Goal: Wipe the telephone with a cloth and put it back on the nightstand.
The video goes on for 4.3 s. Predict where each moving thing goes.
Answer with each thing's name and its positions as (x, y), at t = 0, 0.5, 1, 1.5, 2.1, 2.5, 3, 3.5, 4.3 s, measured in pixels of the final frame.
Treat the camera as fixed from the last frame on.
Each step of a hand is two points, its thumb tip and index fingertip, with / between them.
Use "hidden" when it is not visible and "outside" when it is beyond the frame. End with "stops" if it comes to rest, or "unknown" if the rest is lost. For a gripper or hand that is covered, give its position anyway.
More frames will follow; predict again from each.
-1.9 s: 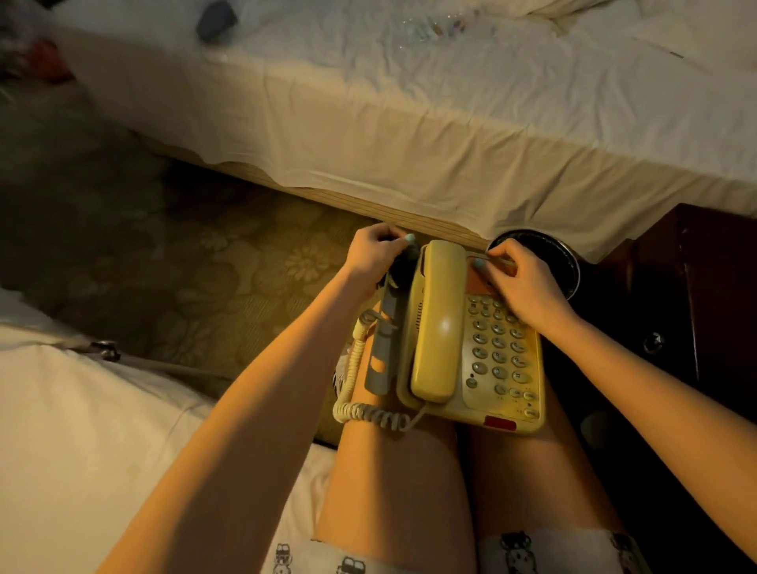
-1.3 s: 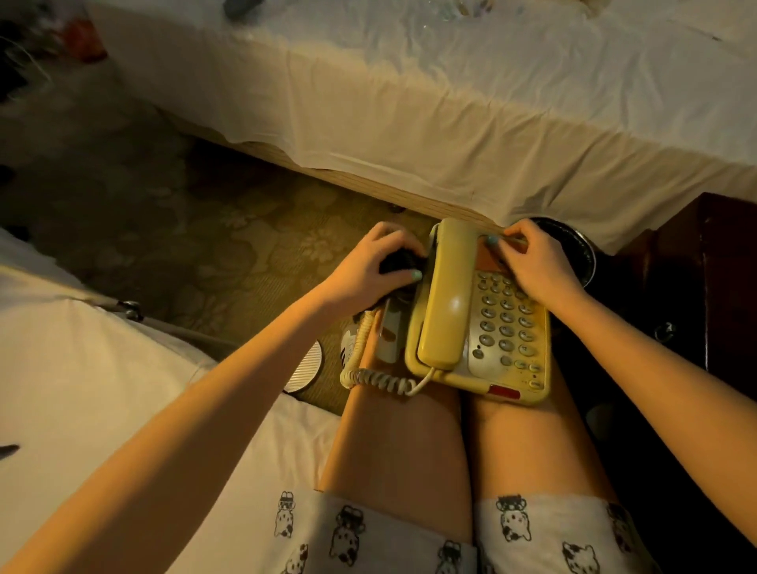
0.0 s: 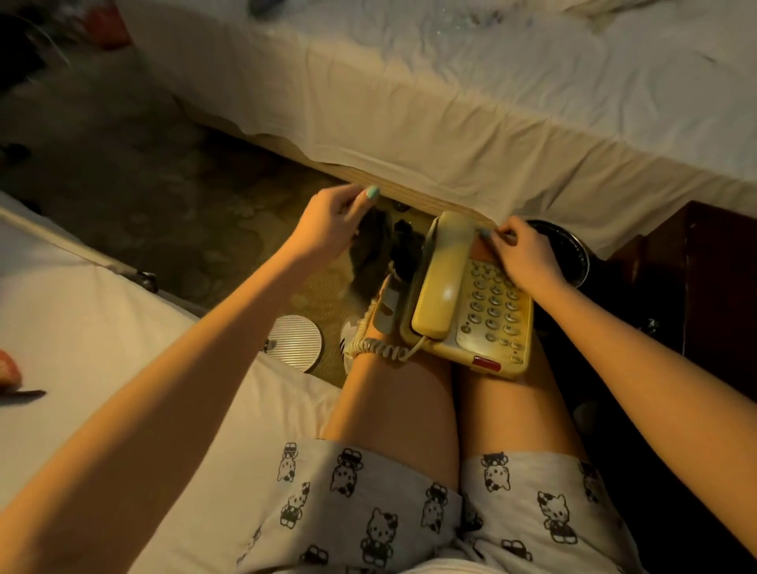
dark green cloth: (376, 243) (375, 299) (370, 325) (382, 317) (361, 335) (341, 271) (383, 258) (360, 271) (314, 278)
left hand: (375, 191)/(375, 212) (376, 291)/(369, 279) (382, 298)/(389, 292) (387, 291)/(392, 287) (378, 307)/(380, 311) (340, 228)/(348, 235) (372, 230)/(393, 239) (365, 255)/(369, 244) (290, 232)/(287, 223)
right hand: (486, 229)/(494, 238) (484, 234)/(492, 240) (485, 233)/(489, 238) (490, 231)/(494, 234) (489, 228)/(495, 235) (486, 228)/(493, 236) (494, 228)/(500, 232) (473, 203)/(474, 194) (360, 276)/(350, 263)

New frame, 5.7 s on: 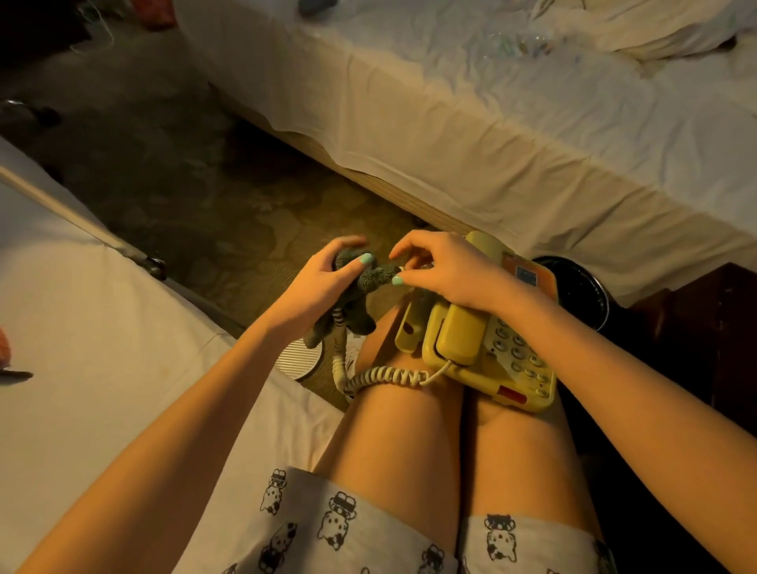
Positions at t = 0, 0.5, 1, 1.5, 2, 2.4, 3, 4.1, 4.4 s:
yellow corded telephone: (490, 325) (493, 322) (496, 330) (499, 340) (496, 333) (496, 333) (497, 329) stops
dark green cloth: (351, 292) (378, 299) (305, 351) (380, 361) (335, 372) (320, 318) (323, 311) (342, 366) (336, 366)
left hand: (368, 258)/(374, 239) (394, 301)/(392, 283) (345, 342)/(336, 331) (405, 391)/(401, 362) (380, 335)/(385, 344) (322, 288)/(335, 283) (308, 269)/(335, 266) (388, 321)/(365, 342) (387, 346)/(367, 333)
right hand: (395, 275)/(388, 255) (404, 255)/(397, 248) (403, 268)/(398, 266) (425, 312)/(411, 305) (396, 365)/(393, 344) (390, 356)/(389, 340) (394, 327)/(401, 328) (402, 300)/(405, 321) (391, 341)/(379, 297)

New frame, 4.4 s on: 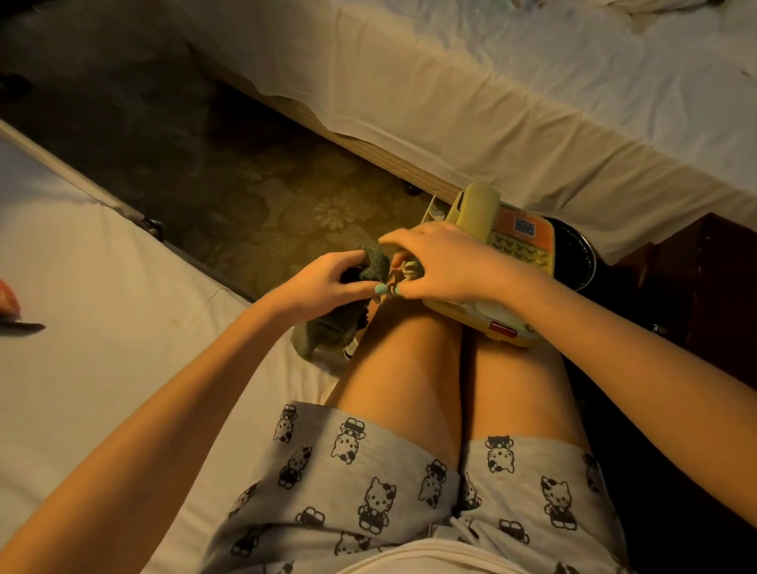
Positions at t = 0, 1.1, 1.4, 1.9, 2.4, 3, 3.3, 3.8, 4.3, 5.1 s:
yellow corded telephone: (491, 266) (492, 265) (495, 266) (494, 267) (498, 266) (512, 257) (503, 258) (509, 240) (592, 204) (696, 39)
dark green cloth: (341, 310) (314, 272) (324, 281) (326, 300) (300, 291) (310, 264) (362, 230) (410, 203) (517, 135) outside
left hand: (390, 287)/(369, 280) (339, 229)/(343, 253) (343, 219)/(360, 250) (350, 302)/(351, 273) (306, 229)/(316, 258) (323, 220)/(336, 238) (392, 193)/(390, 206) (449, 187)/(435, 203) (536, 138)/(533, 153) outside
right hand: (393, 284)/(380, 245) (363, 285)/(359, 237) (361, 239)/(374, 251) (405, 186)/(407, 213) (386, 211)/(392, 233) (389, 243)/(383, 238) (458, 216)/(450, 209) (544, 195)/(539, 199) (648, 176)/(652, 155) (755, 26)/outside

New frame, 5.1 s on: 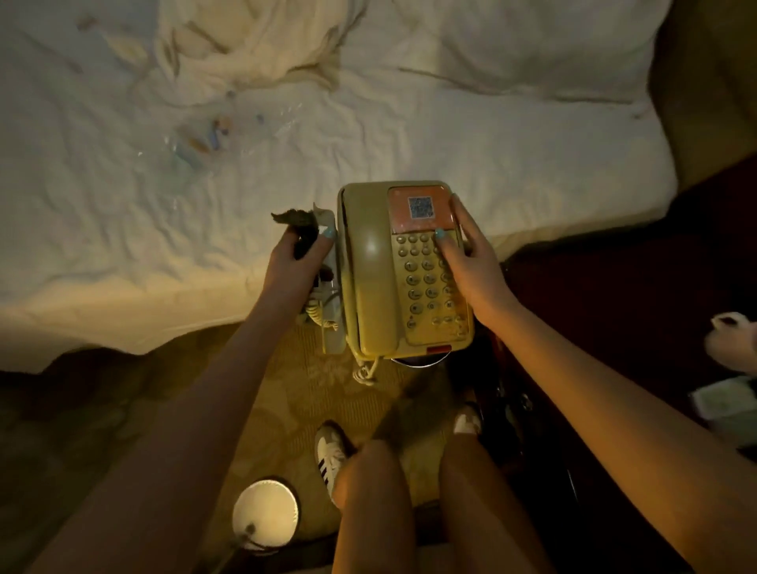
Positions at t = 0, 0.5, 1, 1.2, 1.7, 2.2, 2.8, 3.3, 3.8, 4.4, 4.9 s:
yellow corded telephone: (400, 270) (601, 205) (702, 248) (690, 258) (681, 276) stops
dark green cloth: (303, 233) (550, 98) (687, 171) (686, 189) (666, 217) (668, 220) (616, 229) (602, 226) (565, 217) (557, 257) (571, 265)
left hand: (330, 229)/(326, 227) (583, 113)/(573, 112) (699, 181)/(695, 188) (694, 197)/(695, 203) (677, 219)/(681, 222) (678, 221)/(683, 224) (619, 227)/(633, 218) (619, 225)/(626, 227) (593, 225)/(598, 233) (576, 254)/(578, 257) (597, 245)/(604, 252)
right hand: (437, 232)/(451, 194) (643, 207)/(707, 175) (741, 258)/outside (727, 273)/outside (720, 288)/(751, 296) (719, 292)/(737, 298) (612, 250)/(602, 251) (601, 263)/(600, 260) (599, 267)/(600, 271) (570, 307)/(581, 303) (589, 281)/(582, 282)

